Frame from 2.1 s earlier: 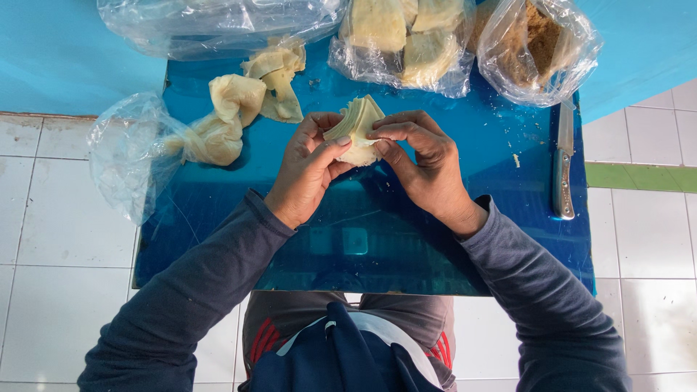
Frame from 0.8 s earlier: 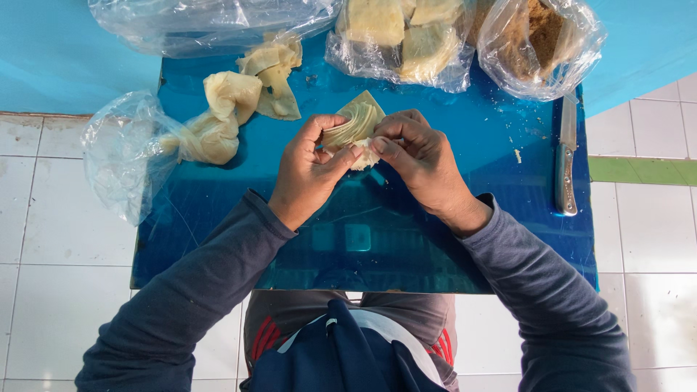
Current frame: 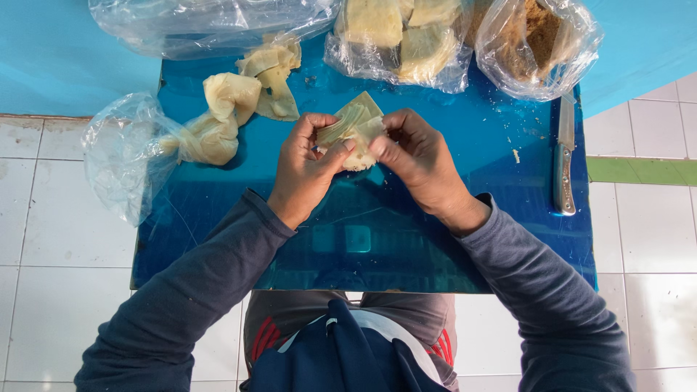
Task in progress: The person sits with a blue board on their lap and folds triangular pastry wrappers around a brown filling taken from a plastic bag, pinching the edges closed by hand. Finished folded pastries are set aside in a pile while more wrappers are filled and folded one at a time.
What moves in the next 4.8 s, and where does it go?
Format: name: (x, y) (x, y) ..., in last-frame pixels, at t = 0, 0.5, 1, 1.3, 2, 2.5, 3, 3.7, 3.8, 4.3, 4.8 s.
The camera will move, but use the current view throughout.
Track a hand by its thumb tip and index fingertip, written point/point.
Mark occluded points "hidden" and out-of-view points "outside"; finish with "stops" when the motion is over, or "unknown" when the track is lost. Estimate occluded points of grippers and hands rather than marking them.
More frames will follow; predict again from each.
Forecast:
stack of pale pastry wrappers: (348, 142) (334, 125) (305, 102) (308, 103) (320, 107) (335, 116) (337, 117) (314, 101) (316, 100) (314, 108) (323, 183)
thin pale pastry wrapper: (367, 136) (396, 111) (359, 118) (359, 118) (361, 114) (371, 125) (371, 125) hidden hidden hidden hidden
thin pale pastry wrapper: hidden hidden hidden hidden hidden hidden (404, 103) (361, 121) (362, 122) (362, 135) (364, 132)
left hand: (350, 145)/(341, 127) (325, 124)/(314, 108) (294, 102)/(283, 87) (294, 100)/(284, 87) (313, 104)/(303, 91) (347, 125)/(335, 105) (331, 109)/(321, 97) (309, 94)/(298, 86) (309, 94)/(298, 86) (301, 91)/(297, 84) (349, 147)/(349, 148)
right hand: (381, 141)/(379, 134) (416, 105)/(418, 100) (372, 125)/(372, 115) (365, 140)/(359, 124) (354, 143)/(351, 127) (350, 137)/(360, 115) (417, 93)/(414, 91) (361, 147)/(359, 129) (361, 148)/(359, 129) (383, 123)/(381, 112) (395, 150)/(409, 144)

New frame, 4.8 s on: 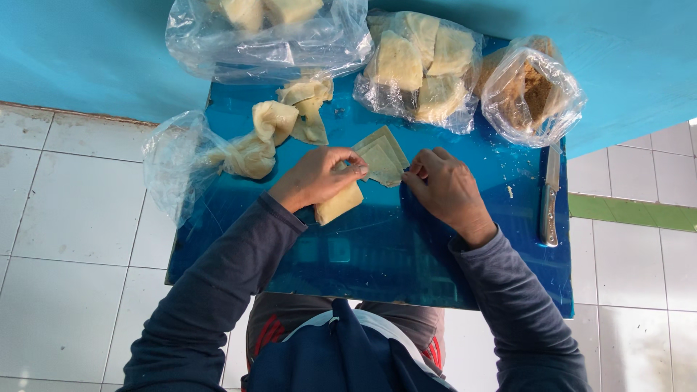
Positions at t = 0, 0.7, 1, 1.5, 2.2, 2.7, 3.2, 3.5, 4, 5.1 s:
stack of pale pastry wrappers: (338, 200) (338, 203) (338, 202) (333, 195) (334, 195) (359, 168) (373, 160) (371, 162) (372, 165) (372, 178)
thin pale pastry wrapper: (380, 159) (380, 158) (381, 159) (375, 156) (375, 152) (384, 145) hidden hidden hidden hidden
left hand: (366, 170)/(363, 171) (365, 172)/(363, 170) (363, 169)/(358, 168) (347, 160)/(352, 159) (349, 160)/(351, 154) (359, 143)/(362, 141) (375, 177)/(382, 138) (377, 181)/(383, 144) (381, 183)/(383, 150) (375, 178)/(378, 155)
right hand: (405, 177)/(418, 172) (411, 163)/(417, 165) (411, 166)/(416, 169) (378, 186)/(378, 169) (370, 176)/(370, 166) (381, 185)/(392, 161) (386, 181)/(399, 159) (389, 180)/(397, 167) (395, 181)/(398, 171) (398, 180)/(392, 176)

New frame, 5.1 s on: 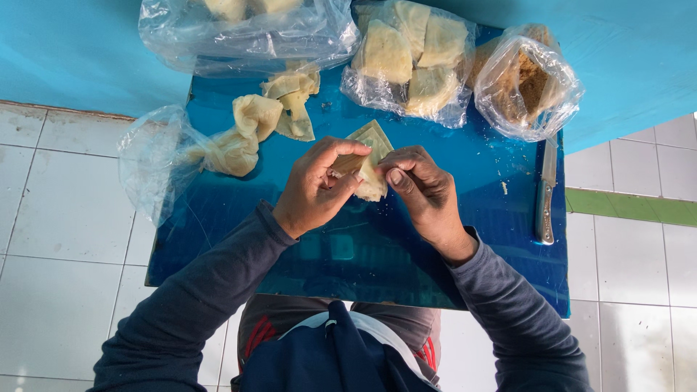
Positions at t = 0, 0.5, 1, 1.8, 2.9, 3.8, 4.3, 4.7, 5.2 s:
stack of pale pastry wrappers: (359, 174) (358, 170) (357, 169) (358, 164) (317, 129) (325, 129) (339, 138) (357, 167) (359, 176)
thin pale pastry wrapper: hidden hidden hidden (387, 162) (396, 137) (367, 152) (369, 162) stops
left hand: (362, 174)/(365, 151) (364, 180)/(359, 162) (367, 182)/(359, 162) (359, 174)/(346, 155) (307, 136)/(290, 119) (320, 137)/(303, 119) (336, 143)/(323, 127) (367, 177)/(359, 156) (366, 173)/(355, 159)
right hand: (387, 177)/(381, 172) (373, 187)/(385, 170) (378, 184)/(382, 174) (380, 184)/(388, 156) (403, 142)/(406, 139) (370, 183)/(362, 164) (378, 166)/(388, 151) (378, 177)/(384, 164) (388, 169)/(385, 161)

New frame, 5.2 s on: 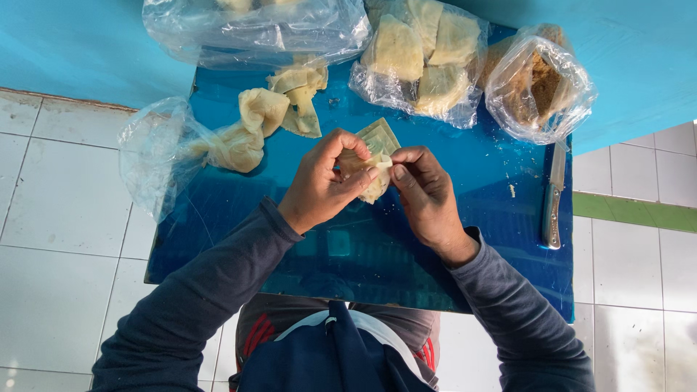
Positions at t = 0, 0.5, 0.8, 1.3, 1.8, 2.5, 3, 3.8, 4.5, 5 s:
stack of pale pastry wrappers: (366, 175) (365, 177) (361, 173) (350, 163) (381, 227) (382, 199) (379, 177) (371, 188) (329, 138) (331, 136)
torn thin pastry wrapper: (381, 162) (391, 160) (398, 163) (422, 148) (420, 140) (299, 91) stops
thin pale pastry wrapper: hidden hidden hidden hidden hidden hidden hidden (401, 172) (371, 164) (373, 160)
left hand: (374, 173)/(363, 158) (377, 175)/(359, 162) (370, 165)/(356, 154) (350, 149)/(338, 141) (388, 213)/(384, 203) (383, 191)/(380, 177) (369, 190)/(373, 162) (368, 179)/(363, 163) (314, 127)/(304, 116) (317, 127)/(307, 115)
right hand: (396, 169)/(393, 161) (395, 167)/(394, 158) (418, 152)/(401, 148) (434, 139)/(428, 134) (422, 126)/(418, 123) (405, 138)/(402, 122) (387, 201)/(402, 174) (415, 168)/(410, 166) (387, 169)/(385, 155) (371, 194)/(363, 171)

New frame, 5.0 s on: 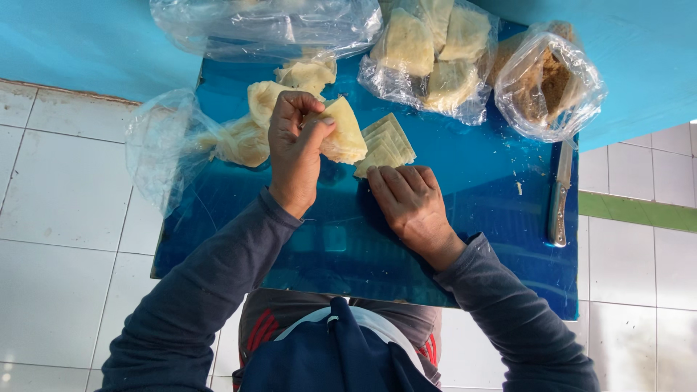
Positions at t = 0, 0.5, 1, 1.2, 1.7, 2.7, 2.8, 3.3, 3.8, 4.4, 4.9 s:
stack of pale pastry wrappers: (340, 131) (352, 136) (381, 163) (381, 164) (375, 171) (343, 128) (343, 128) (348, 131) (384, 165) (378, 168) (377, 172)
thin pale pastry wrapper: hidden hidden hidden hidden (414, 158) (375, 167) (374, 167) (372, 171) hidden hidden hidden
left hand: (326, 121)/(316, 109) (342, 128)/(333, 115) (381, 176)/(385, 147) (387, 177)/(386, 150) (373, 165)/(371, 149) (331, 124)/(321, 108) (331, 124)/(321, 109) (337, 127)/(328, 111) (381, 178)/(389, 148) (392, 179)/(387, 154) (387, 172)/(382, 151)
right hand: (378, 190)/(371, 167) (381, 181)/(383, 168) (389, 183)/(406, 163) (387, 188)/(406, 167) (432, 156)/(427, 151) (377, 195)/(371, 175) (377, 197)/(369, 176) (369, 198)/(368, 181) (387, 186)/(406, 164) (396, 182)/(406, 171) (409, 174)/(412, 160)

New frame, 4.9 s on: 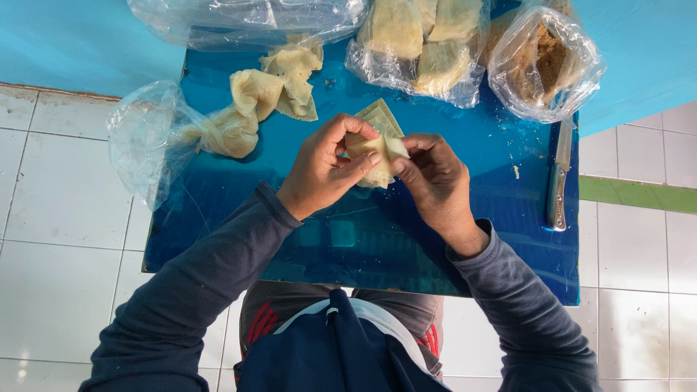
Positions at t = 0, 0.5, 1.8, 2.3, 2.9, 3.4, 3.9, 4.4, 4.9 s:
stack of pale pastry wrappers: (368, 159) (338, 122) (345, 125) (376, 161) (367, 162) (336, 121) (337, 120) (340, 123) (377, 160)
thin pale pastry wrapper: (395, 149) (432, 129) (361, 172) hidden hidden hidden hidden hidden hidden
thin pale pastry wrapper: hidden hidden hidden hidden (403, 156) (366, 176) (364, 176) (359, 180) (366, 193)
left hand: (377, 159)/(372, 137) (334, 118)/(324, 103) (341, 122)/(332, 106) (368, 171)/(380, 140) (369, 158)/(368, 141) (329, 117)/(321, 101) (332, 118)/(323, 101) (335, 120)/(326, 103) (370, 171)/(384, 137)
right hand: (400, 160)/(403, 146) (431, 128)/(434, 124) (362, 192)/(368, 170) (374, 185)/(398, 149) (415, 156)/(413, 151) (391, 172)/(388, 159) (367, 205)/(356, 185) (356, 207)/(352, 187) (375, 182)/(398, 150)

